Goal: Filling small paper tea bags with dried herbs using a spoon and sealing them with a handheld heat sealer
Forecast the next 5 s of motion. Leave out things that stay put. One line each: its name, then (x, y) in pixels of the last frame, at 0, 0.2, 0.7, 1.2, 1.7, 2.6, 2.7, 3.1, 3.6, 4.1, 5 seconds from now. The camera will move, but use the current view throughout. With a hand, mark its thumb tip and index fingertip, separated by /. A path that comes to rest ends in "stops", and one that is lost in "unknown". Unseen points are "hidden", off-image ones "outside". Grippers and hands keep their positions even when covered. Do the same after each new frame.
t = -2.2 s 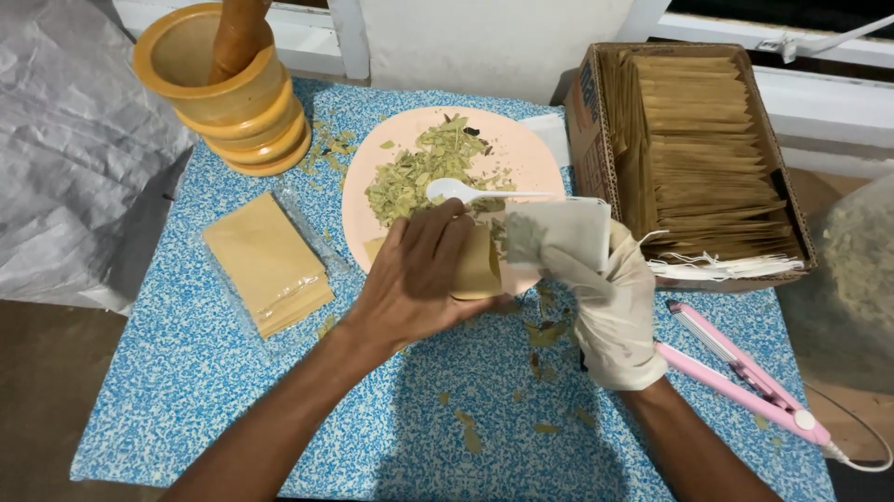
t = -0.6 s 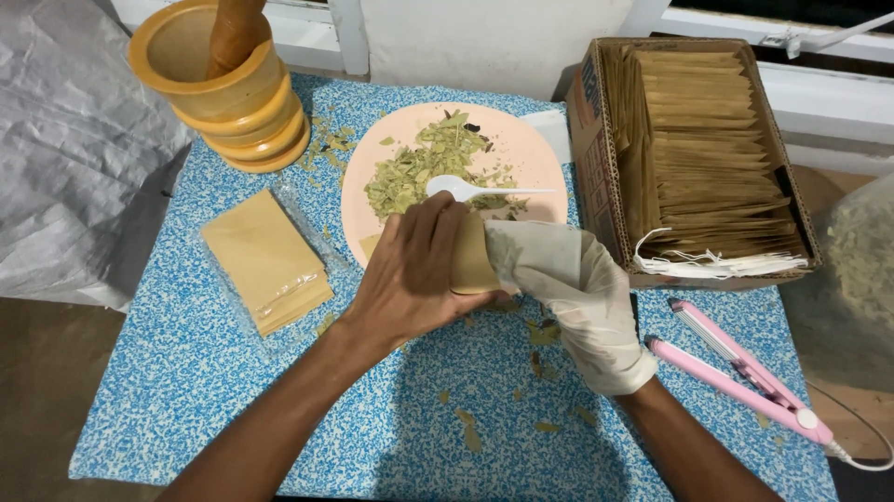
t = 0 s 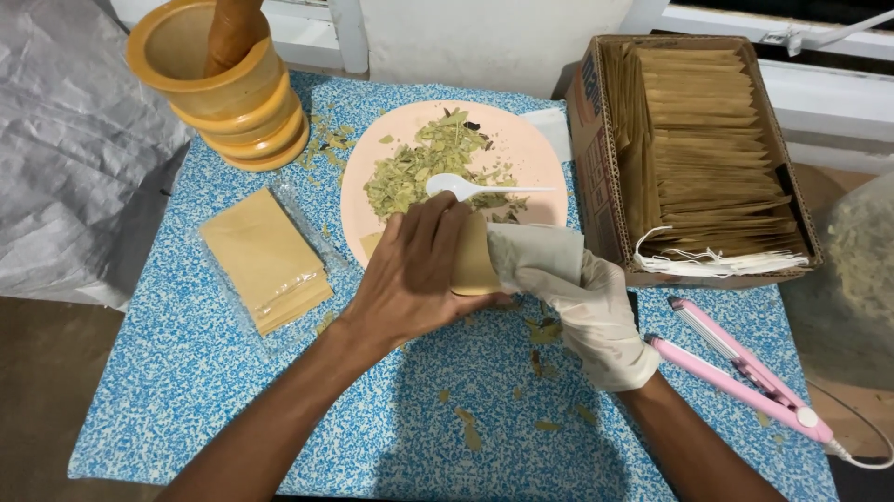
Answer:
white tea bag filled with herbs: (534, 254) (535, 254) (533, 259) (531, 257) (530, 262) (525, 292) (524, 296) (521, 318) hidden hidden hidden
brown paper pouch: (471, 255) (472, 255) (480, 265) (479, 266) (484, 270) (480, 291) (482, 293) (487, 300) (490, 304) (492, 304) (490, 297)
left hand: (513, 303)/(469, 210) (514, 304)/(469, 211) (513, 312)/(482, 217) (507, 312)/(483, 219) (513, 318)/(487, 224) (505, 357)/(500, 244) (506, 362)/(505, 248) (508, 369)/(509, 255) (514, 371)/(509, 269) (517, 368)/(515, 268) (521, 358)/(517, 264)
right hand: (501, 259)/(514, 257) (503, 255)/(511, 265) (491, 277)/(506, 256) (510, 270)/(535, 226) (502, 272)/(524, 224) (540, 289)/(519, 288) (530, 306)/(528, 289) (555, 368)/(571, 262) (549, 297)/(535, 236) (552, 296)/(554, 231) (541, 292)/(562, 220)

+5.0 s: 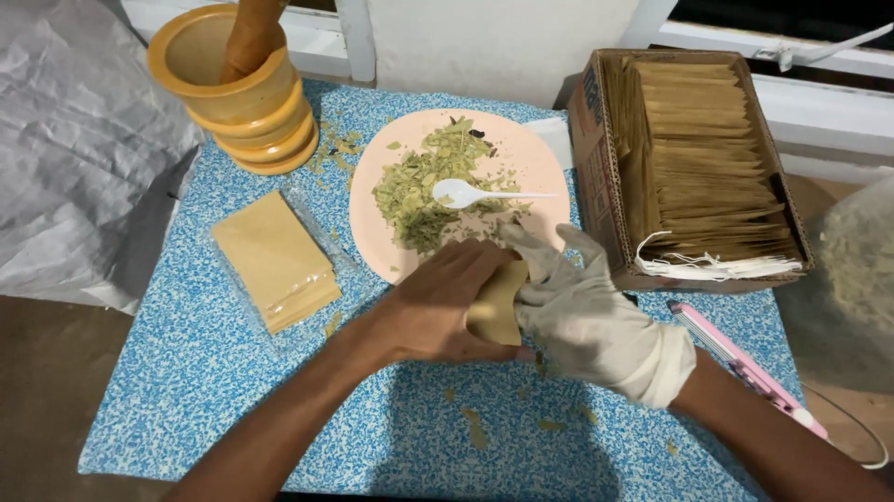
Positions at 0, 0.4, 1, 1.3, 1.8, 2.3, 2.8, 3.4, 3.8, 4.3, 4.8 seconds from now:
brown paper pouch: (493, 303) (493, 304) (492, 300) (490, 298) (497, 305) (494, 286) (475, 265) (486, 261) (500, 267) (501, 283) (505, 284)
left hand: (523, 363)/(519, 271) (521, 361)/(515, 265) (518, 360)/(514, 263) (519, 357)/(516, 266) (522, 364)/(521, 263) (522, 350)/(510, 244) (521, 328)/(487, 214) (513, 303)/(488, 206) (529, 325)/(504, 216) (501, 268)/(491, 240) (490, 256)/(478, 267)
right hand: (541, 299)/(562, 229) (540, 339)/(569, 232) (537, 299)/(537, 281) (532, 303)/(528, 314) (527, 332)/(524, 356) (575, 292)/(538, 291) (489, 263)/(475, 223) (487, 276)/(482, 265) (483, 282)/(474, 280) (508, 280)/(499, 278) (528, 252)/(536, 242)

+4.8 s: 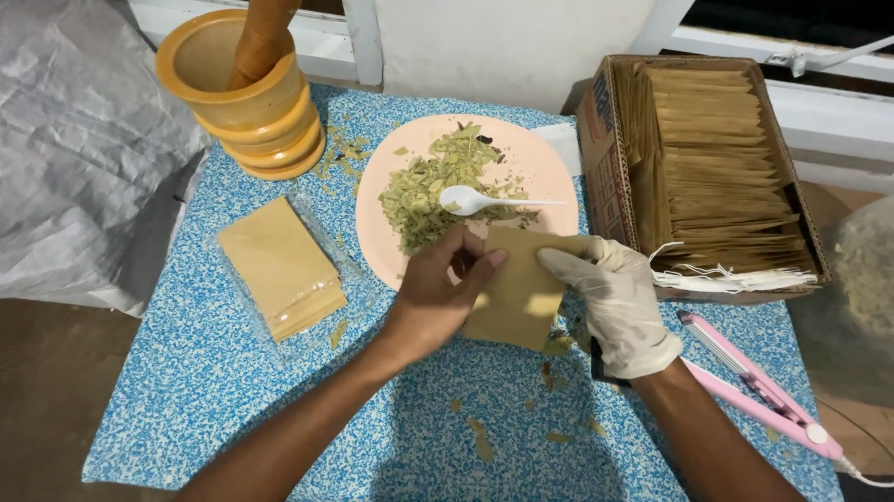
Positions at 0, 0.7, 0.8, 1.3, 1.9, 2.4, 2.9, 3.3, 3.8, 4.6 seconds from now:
brown paper pouch: (515, 289) (502, 294) (504, 295) (499, 286) (504, 283) (507, 279) (503, 278) stops
left hand: (501, 260)/(488, 272) (493, 256)/(473, 283) (493, 254)/(476, 279) (486, 245)/(478, 250) (489, 244)/(480, 253) (486, 245)/(476, 248) (488, 247)/(480, 248) (480, 245)/(476, 246) (476, 244)/(461, 218) (477, 246)/(471, 242)
right hand: (539, 257)/(546, 247) (524, 271)/(532, 248) (536, 280)/(538, 246) (546, 267)/(540, 259) (553, 261)/(551, 252) (565, 253)/(562, 246) (563, 247)/(556, 241) (547, 253)/(543, 240) (556, 266)/(552, 246) (668, 360)/(675, 327)

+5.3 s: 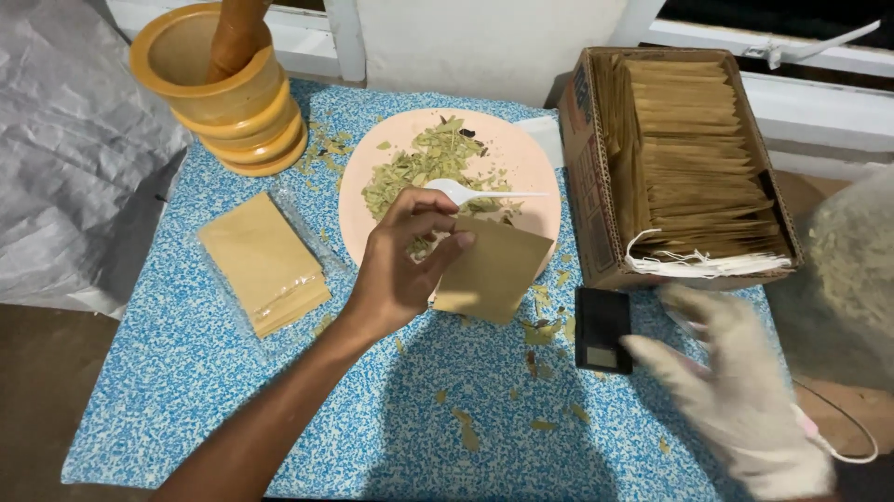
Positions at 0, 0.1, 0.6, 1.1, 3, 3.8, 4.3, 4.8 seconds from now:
brown paper pouch: (490, 269) (493, 273) (494, 270) (498, 261) (498, 261) (499, 282) stops
pink handheld heat sealer: (806, 420) (806, 420) (806, 420) (806, 420) (629, 266) (530, 228) (530, 240) (534, 241)
left hand: (469, 240)/(467, 231) (472, 243)/(468, 238) (481, 240)/(471, 240) (473, 238)/(468, 235) (468, 239)/(472, 231) (483, 249)/(486, 243) stops
right hand: (635, 354)/(666, 294) (578, 338)/(593, 270) (524, 260)/(519, 231) (559, 266)/(576, 252) (669, 290)/(637, 263) (591, 210)/(560, 205) (526, 295)/(567, 251) (552, 272)/(578, 241)

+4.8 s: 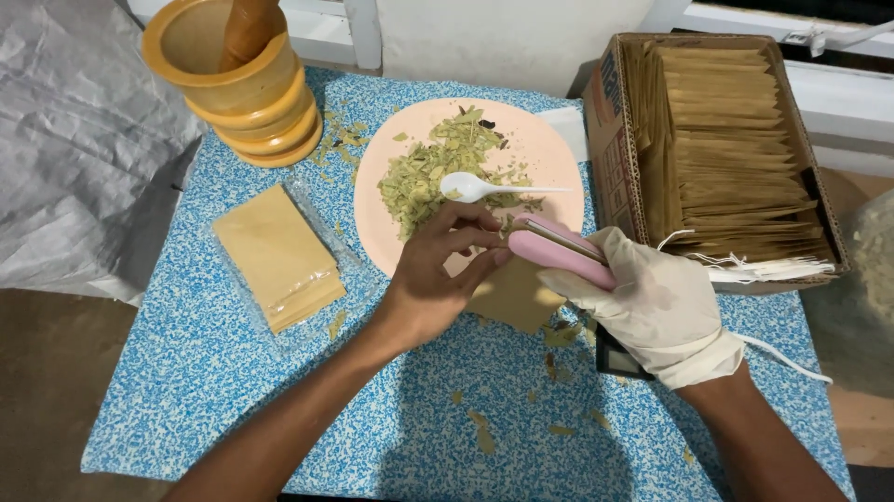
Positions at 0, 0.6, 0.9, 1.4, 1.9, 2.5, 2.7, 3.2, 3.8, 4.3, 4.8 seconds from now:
pink handheld heat sealer: (562, 250) (561, 249) (561, 249) (561, 249) (560, 248) (565, 254) (566, 262) (573, 264) stops
right hand: (573, 275)/(601, 243) (549, 284)/(608, 269) (549, 283)/(605, 265) (549, 284)/(610, 270) (549, 284)/(608, 275) (549, 299)/(604, 275) (553, 297)/(595, 286) (554, 297)/(617, 301) (628, 265)/(615, 254) (562, 289)/(593, 296) (559, 296)/(620, 291)

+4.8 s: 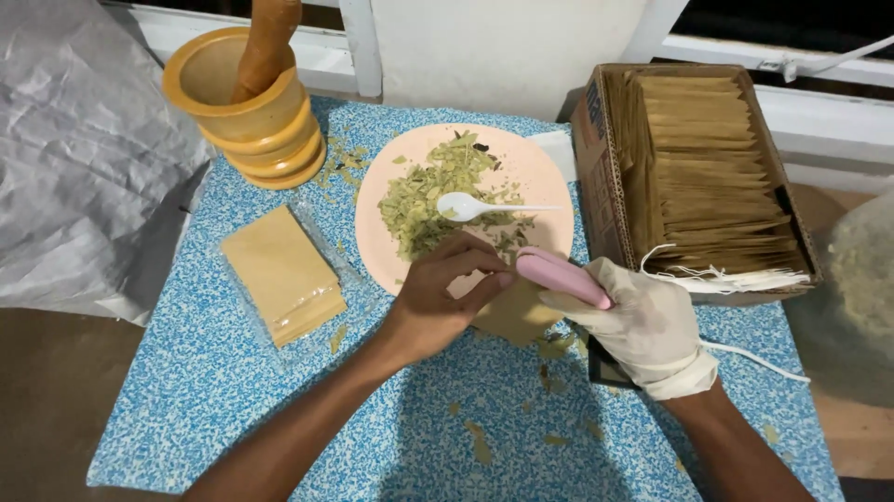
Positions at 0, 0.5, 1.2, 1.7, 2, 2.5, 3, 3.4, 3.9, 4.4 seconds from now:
right hand: (552, 308)/(610, 303) (576, 306)/(602, 291) (596, 294)/(605, 296) (582, 302)/(596, 300) (576, 305)/(592, 302) (561, 305)/(587, 303) (561, 298)/(595, 301) (562, 299)/(595, 302) (564, 311)/(594, 305) (564, 303)/(593, 302)

